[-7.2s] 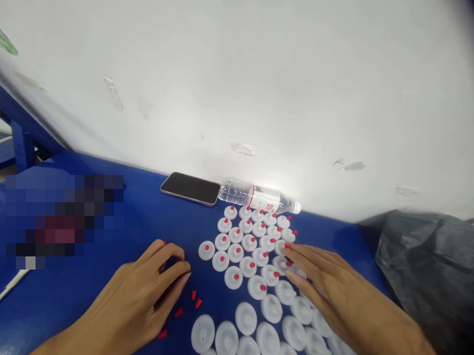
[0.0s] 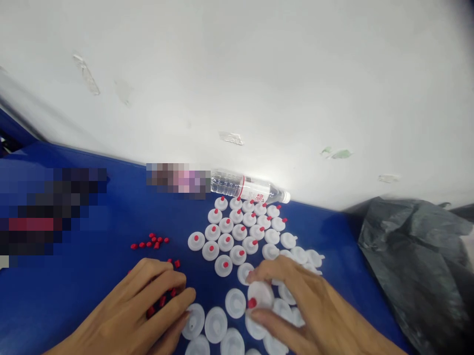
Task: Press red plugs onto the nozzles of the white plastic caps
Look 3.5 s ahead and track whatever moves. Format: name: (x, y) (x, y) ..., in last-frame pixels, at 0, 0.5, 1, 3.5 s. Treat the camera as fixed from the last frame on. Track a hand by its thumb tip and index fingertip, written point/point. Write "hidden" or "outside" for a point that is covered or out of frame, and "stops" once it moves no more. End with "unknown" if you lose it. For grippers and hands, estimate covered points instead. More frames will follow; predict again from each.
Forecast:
white plastic cap: (260, 296) (267, 285) (273, 275) (260, 260)

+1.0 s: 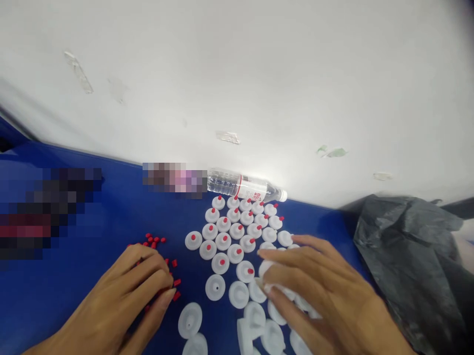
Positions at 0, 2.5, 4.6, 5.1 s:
white plastic cap: (270, 273) (257, 259) stops
left hand: (157, 293)/(170, 298) (181, 285)/(193, 283) unknown
right hand: (273, 288)/(261, 279) (228, 336)/(229, 307) unknown

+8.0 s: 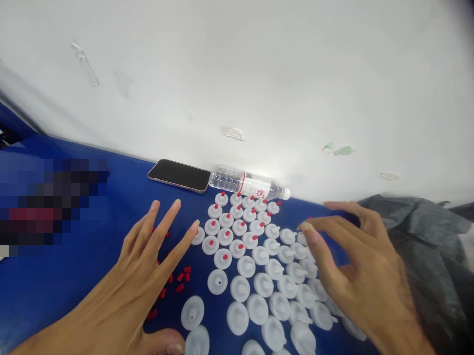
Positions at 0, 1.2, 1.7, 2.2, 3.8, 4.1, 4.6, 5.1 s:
white plastic cap: (304, 231) hidden (297, 216) (280, 222) stops
white plastic cap: (273, 208) (273, 208) (273, 208) (274, 207) (294, 231) (299, 210) (276, 209) (276, 209)

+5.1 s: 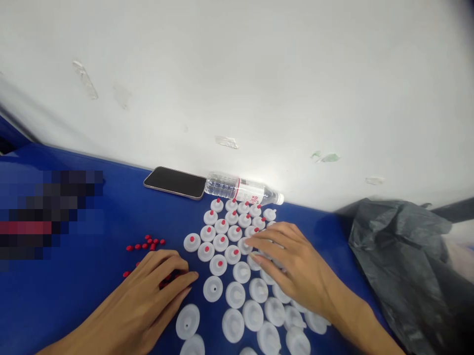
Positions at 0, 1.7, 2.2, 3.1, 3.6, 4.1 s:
white plastic cap: (252, 233) (252, 233) (252, 233) (263, 253) (264, 242) (265, 232)
left hand: (184, 285)/(200, 275) (158, 281)/(160, 295) (180, 290)/(198, 280) (177, 282)/(194, 273) unknown

